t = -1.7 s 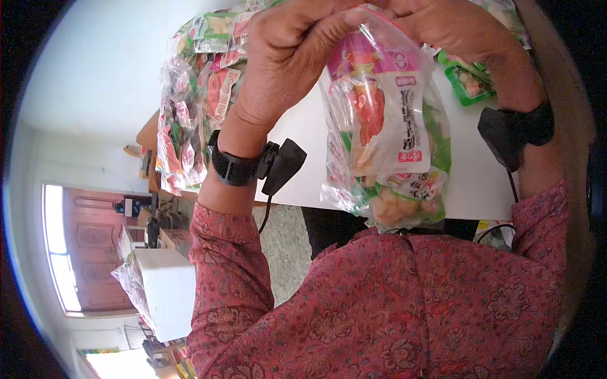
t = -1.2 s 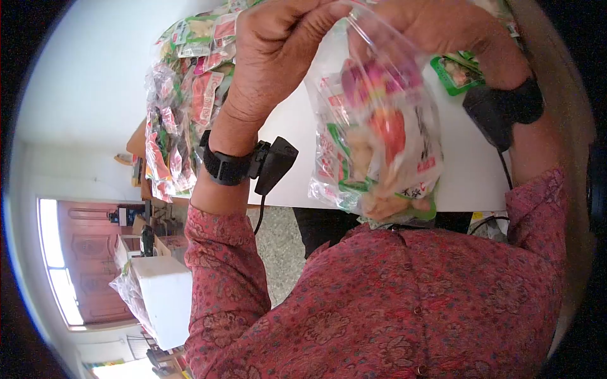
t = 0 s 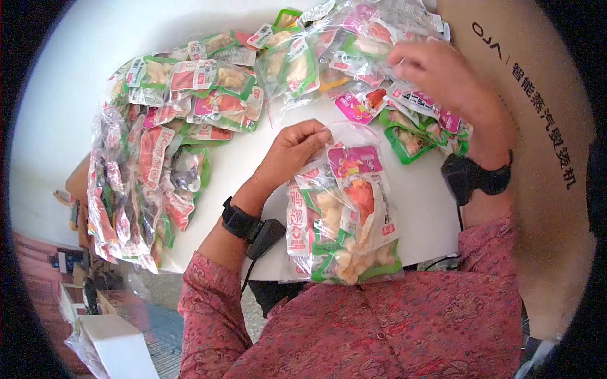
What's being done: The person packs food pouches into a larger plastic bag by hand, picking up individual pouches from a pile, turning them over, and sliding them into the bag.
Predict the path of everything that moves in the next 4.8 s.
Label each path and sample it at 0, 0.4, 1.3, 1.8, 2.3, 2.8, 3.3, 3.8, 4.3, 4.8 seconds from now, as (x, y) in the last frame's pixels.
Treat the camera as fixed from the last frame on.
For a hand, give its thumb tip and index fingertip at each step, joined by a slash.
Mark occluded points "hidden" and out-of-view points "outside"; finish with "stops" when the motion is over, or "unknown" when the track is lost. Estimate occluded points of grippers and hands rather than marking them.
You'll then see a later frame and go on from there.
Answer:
clear zip bag of food pouches: (343, 208) (333, 205) (320, 218) stops
pink and white food pouch: (365, 194) (360, 192) (351, 187) stops
pink and white food pouch: (363, 104) (349, 107) (322, 64) (317, 88) (328, 88) (300, 93) (302, 91) (306, 92) (311, 89) (315, 90)
left hand: (327, 136)/(331, 144) (312, 130)/(320, 142) (292, 119)/(302, 110) (300, 118)/(281, 90) (301, 125)/(305, 104) (289, 114)/(299, 105) (298, 120)/(304, 108) (310, 130)/(307, 106) (312, 134)/(306, 106) (315, 135)/(303, 104)
right hand: (400, 73)/(399, 67) (355, 111)/(343, 99) (330, 43)/(324, 46) (315, 66)/(308, 73) (323, 74)/(314, 74) (312, 103)/(309, 96) (304, 113)/(302, 96) (308, 112)/(303, 97) (311, 110)/(305, 95) (309, 112)/(305, 100)

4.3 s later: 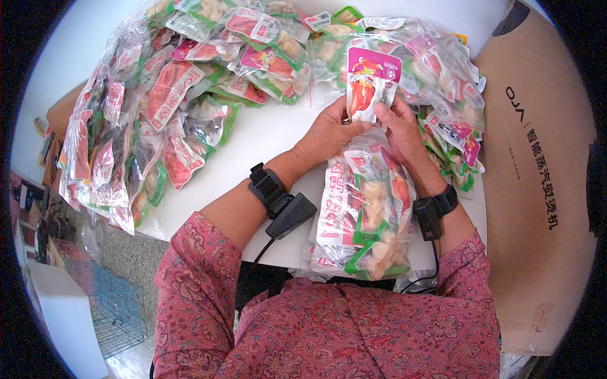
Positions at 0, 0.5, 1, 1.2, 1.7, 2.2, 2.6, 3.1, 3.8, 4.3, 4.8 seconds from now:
pink and white food pouch: (371, 87) (373, 89) (372, 88) (376, 92) (376, 92) (375, 93) (374, 94) (374, 102) (366, 87) (362, 86) (359, 84)
left hand: (369, 127)/(367, 99) (368, 128)/(362, 97) (369, 119)/(366, 103) (362, 110)/(367, 114) (363, 110)/(372, 113) (362, 111)/(369, 110) (365, 113)/(369, 112) (374, 128)/(373, 109) (366, 116)/(367, 109) (367, 110)/(369, 106) (364, 109)/(364, 104)
right hand: (379, 105)/(371, 90) (377, 106)/(371, 95) (378, 104)/(372, 94) (389, 97)/(379, 89) (396, 94)/(382, 94) (396, 93)/(381, 90) (394, 94)/(378, 91) (387, 95)/(380, 87) (387, 92)/(380, 86) (384, 98)/(379, 94) (381, 98)/(374, 97)

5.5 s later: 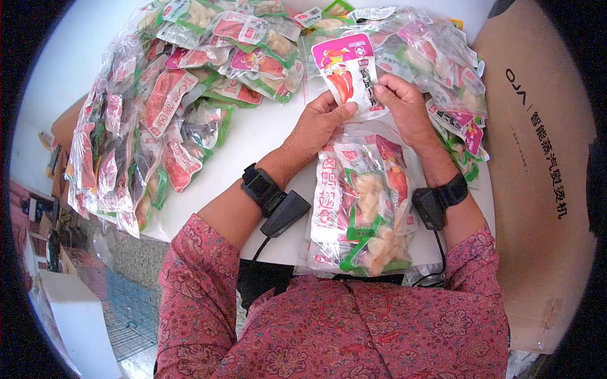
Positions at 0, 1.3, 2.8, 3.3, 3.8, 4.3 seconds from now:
pink and white food pouch: (350, 77) (354, 78) (375, 79) (347, 70) (352, 79) (329, 79)
left hand: (356, 105)/(358, 99) (352, 102)/(360, 101) (367, 122)/(360, 90) (351, 98)/(355, 95) (353, 95)/(359, 101) (352, 108)/(348, 109)
right hand: (376, 88)/(373, 92) (377, 86)/(373, 89) (385, 79)/(378, 69) (373, 85)/(369, 79) (381, 80)/(375, 82) (377, 84)/(369, 87)

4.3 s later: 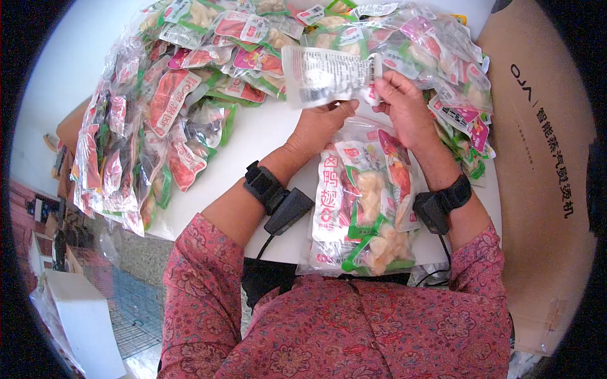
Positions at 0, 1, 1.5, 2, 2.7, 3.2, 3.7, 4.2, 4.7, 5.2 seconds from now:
pink and white food pouch: (332, 77) (369, 98) (371, 91) (407, 91) (379, 125) (378, 127) (374, 125) (373, 121) stops
left hand: (355, 106)/(352, 106) (356, 103)/(366, 95) (360, 105)/(366, 107) (343, 86)/(368, 110) (348, 89)/(346, 93) (355, 95)/(359, 95) (354, 97)/(358, 93) (355, 95)/(359, 91) (364, 114)/(364, 98) (367, 112)/(366, 97)
right hand: (380, 81)/(372, 84) (399, 68)/(393, 70) (400, 64)/(388, 60) (414, 64)/(400, 64) (377, 89)/(373, 90) (376, 87)/(370, 91) (369, 102)/(361, 91) (369, 97)/(361, 88) (371, 92)/(360, 85) (373, 91)/(361, 85)

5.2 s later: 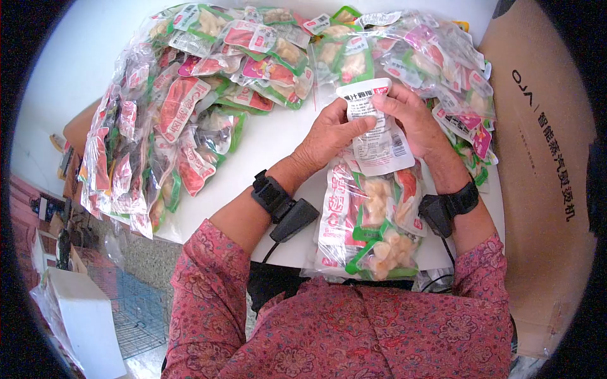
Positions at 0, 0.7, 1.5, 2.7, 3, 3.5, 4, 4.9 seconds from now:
pink and white food pouch: (376, 127) (374, 117) (373, 117) (373, 118) (373, 118) (374, 118) (373, 118) (379, 115)

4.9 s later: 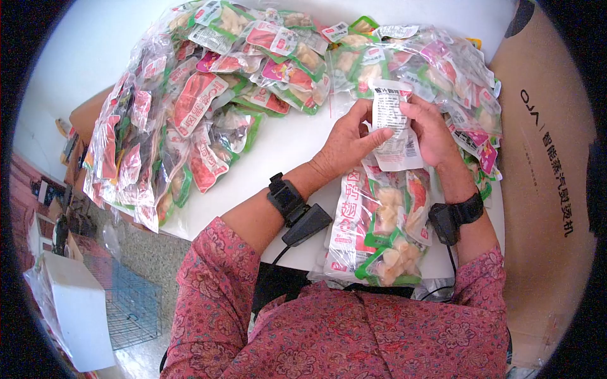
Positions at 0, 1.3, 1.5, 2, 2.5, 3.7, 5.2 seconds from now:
clear zip bag of food pouches: (377, 216) (377, 216) (377, 216) (377, 216) (377, 216) (377, 216) (403, 224)
pink and white food pouch: (417, 195) (417, 195) (417, 195) (417, 195) (417, 195) (417, 195) (428, 207)
pink and white food pouch: (395, 126) (388, 130) (388, 129) (387, 132) (387, 132) (377, 97) (430, 100)
left hand: (387, 131)/(380, 113) (382, 119)/(368, 112) (381, 117)/(369, 114) (379, 113)/(369, 102) (379, 113)/(366, 108) (377, 106)/(382, 99) (413, 138)/(417, 133)
right hand: (406, 105)/(390, 98) (398, 112)/(386, 106) (397, 112)/(386, 106) (395, 114)/(384, 110) (394, 113)/(386, 109) (411, 110)/(400, 83) (459, 86)/(449, 75)

